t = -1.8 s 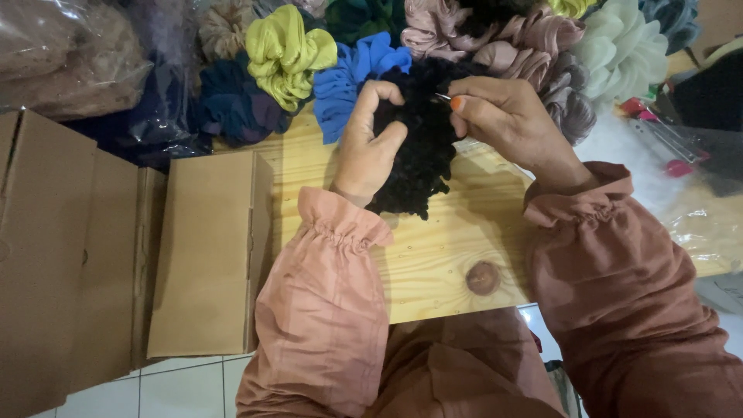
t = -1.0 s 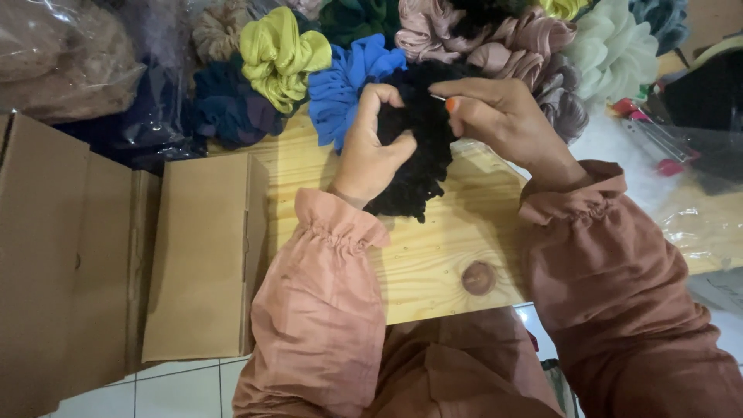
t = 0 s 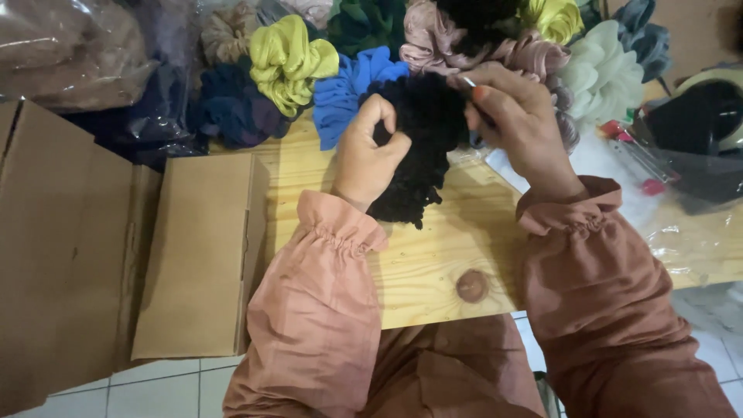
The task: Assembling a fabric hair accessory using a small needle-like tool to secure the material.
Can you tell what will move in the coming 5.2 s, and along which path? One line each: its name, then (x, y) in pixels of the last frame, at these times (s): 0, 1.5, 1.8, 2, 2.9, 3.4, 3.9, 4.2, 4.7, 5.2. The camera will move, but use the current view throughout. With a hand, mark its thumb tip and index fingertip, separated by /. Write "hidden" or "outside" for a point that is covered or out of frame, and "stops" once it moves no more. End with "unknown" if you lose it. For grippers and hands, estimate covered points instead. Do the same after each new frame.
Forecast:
small metal needle-like tool: (470, 84) (445, 116) (450, 112) (451, 110) (435, 122) (440, 116) (445, 113) (460, 105) (468, 105) (445, 116)
left hand: (403, 133)/(391, 128) (415, 134)/(399, 125) (405, 125)/(388, 108) (405, 119)/(390, 77) (417, 141)/(399, 97) (409, 134)/(401, 77) (401, 133)/(394, 80) (393, 136)/(394, 91) (407, 130)/(396, 108) (412, 131)/(402, 120)
right hand: (481, 88)/(457, 77) (454, 116)/(434, 119) (457, 115)/(437, 109) (458, 108)/(439, 109) (444, 119)/(426, 122) (451, 122)/(429, 112) (454, 115)/(430, 113) (468, 108)/(442, 104) (478, 111)/(454, 90) (458, 123)/(434, 108)

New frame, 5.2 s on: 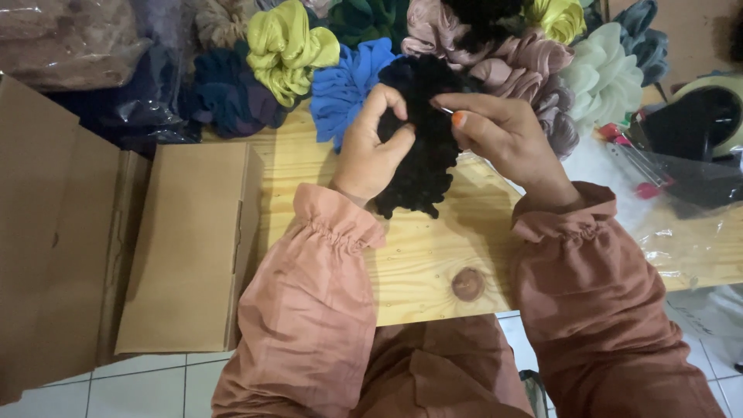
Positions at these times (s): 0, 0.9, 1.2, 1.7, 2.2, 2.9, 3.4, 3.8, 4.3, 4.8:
black ruffled scrunchie: (423, 135) (424, 134) (428, 135) (429, 137) (424, 132) (408, 133) (408, 132) (406, 129) stops
small metal needle-like tool: (447, 111) (463, 111) (464, 103) (449, 110) (455, 107) (436, 96) (436, 98) (437, 97) (426, 116) (426, 107)
left hand: (413, 126)/(403, 115) (416, 128)/(412, 110) (420, 136)/(429, 123) (422, 139)/(428, 128) (418, 117)/(398, 117) (393, 120)/(365, 87) (387, 126)/(366, 95) (372, 124)/(355, 95) (398, 118)/(363, 89) (392, 125)/(365, 89)
right hand: (460, 119)/(436, 103) (473, 114)/(444, 108) (473, 106)/(444, 106) (454, 110)/(436, 109) (460, 112)/(440, 100) (444, 92)/(421, 105) (447, 99)/(423, 96) (450, 100)/(428, 97) (438, 118)/(414, 107) (436, 110)/(416, 103)

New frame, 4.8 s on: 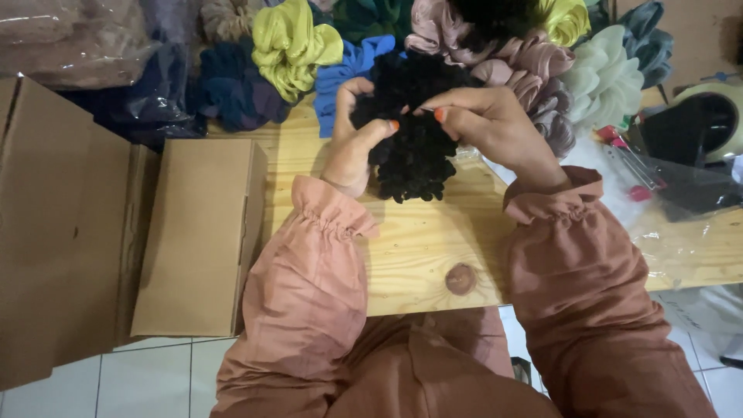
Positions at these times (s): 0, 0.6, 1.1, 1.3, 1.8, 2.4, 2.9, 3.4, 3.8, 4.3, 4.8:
black ruffled scrunchie: (411, 125) (418, 125) (423, 128) (420, 127) (427, 130) (436, 127) stops
small metal needle-like tool: (428, 110) (433, 107) (438, 96) (444, 99) (444, 111) (449, 100) (442, 104) (437, 107) (436, 108) (477, 103) (435, 140)
left hand: (395, 125)/(370, 89) (402, 132)/(385, 82) (394, 130)/(388, 107) (381, 121)/(373, 96) (397, 115)/(379, 127) (411, 127)/(411, 107) (406, 118)/(390, 122) (397, 113)/(386, 120) (393, 113)/(385, 113) (398, 123)/(414, 110) (409, 109)/(384, 124)
right hand: (438, 114)/(418, 107) (448, 111)/(426, 94) (454, 103)/(433, 85) (455, 101)/(433, 101) (455, 110)/(429, 113) (461, 101)/(436, 102) (454, 102)/(427, 108) (450, 106)/(429, 109) (450, 109)/(428, 112) (486, 104)/(455, 95) (447, 141)/(424, 127)

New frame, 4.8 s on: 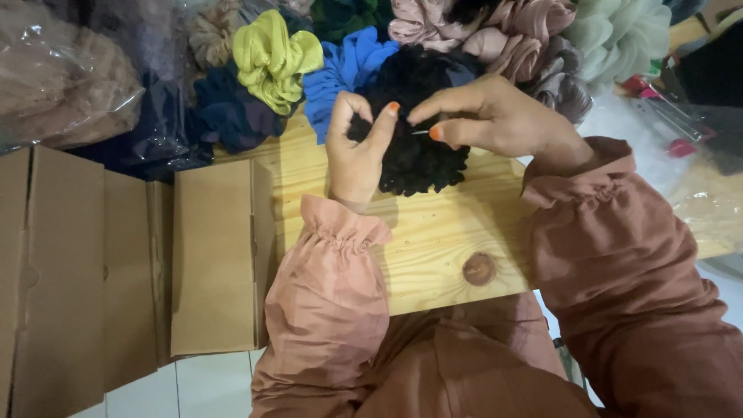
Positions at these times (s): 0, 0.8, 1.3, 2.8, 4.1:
small metal needle-like tool: (423, 132) (434, 88) (424, 96) (418, 114) (426, 96)
left hand: (388, 106)/(366, 126) (390, 121)/(373, 116) (384, 104)/(374, 129) (401, 128)/(381, 86) (383, 131)/(384, 116)
right hand: (435, 131)/(410, 121) (446, 85)/(422, 89) (434, 93)/(423, 104) (423, 112)/(412, 116) (434, 97)/(409, 78)

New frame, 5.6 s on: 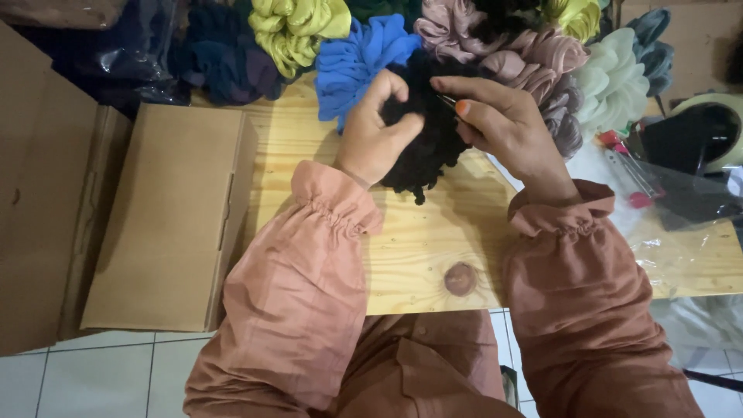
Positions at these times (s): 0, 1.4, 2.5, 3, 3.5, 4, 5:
black ruffled scrunchie: (425, 124) (426, 119) (427, 121) (427, 113) stops
small metal needle-like tool: (448, 100) (450, 108) (464, 99) (461, 93) (461, 95) (460, 97) (452, 103)
left hand: (414, 115)/(401, 105) (410, 104)/(395, 104) (421, 107)/(404, 109) (412, 108)/(401, 104) (404, 115)/(421, 101) (423, 102)/(401, 103) (404, 96)/(383, 102)
right hand: (460, 101)/(436, 84) (459, 107)/(442, 109) (474, 101)/(446, 97) (470, 94)/(450, 94) (472, 97)/(450, 83) (472, 99)/(452, 94) (463, 105)/(440, 91)

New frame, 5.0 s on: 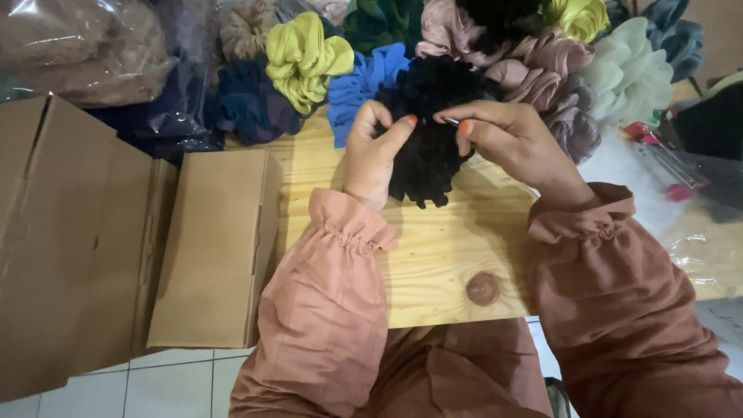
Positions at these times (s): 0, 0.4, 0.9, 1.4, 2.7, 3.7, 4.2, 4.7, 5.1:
small metal needle-like tool: (452, 121) (450, 124) (449, 123) (457, 112) (472, 105) (485, 101) (459, 116) (450, 121) (448, 129)
left hand: (409, 118)/(390, 126) (414, 128)/(396, 76) (407, 112)/(387, 101) (397, 117)/(390, 93) (401, 130)/(404, 119) (408, 133)/(410, 124) (431, 125)/(414, 105) (392, 109)/(398, 101) (377, 99)/(383, 102)
right hand: (462, 122)/(439, 112) (461, 124)/(439, 123) (460, 124)/(441, 116) (466, 109)/(446, 114) (485, 108)/(459, 98) (497, 95)/(470, 101) (459, 127)/(441, 109) (465, 122)/(444, 125) (458, 128)/(441, 131)

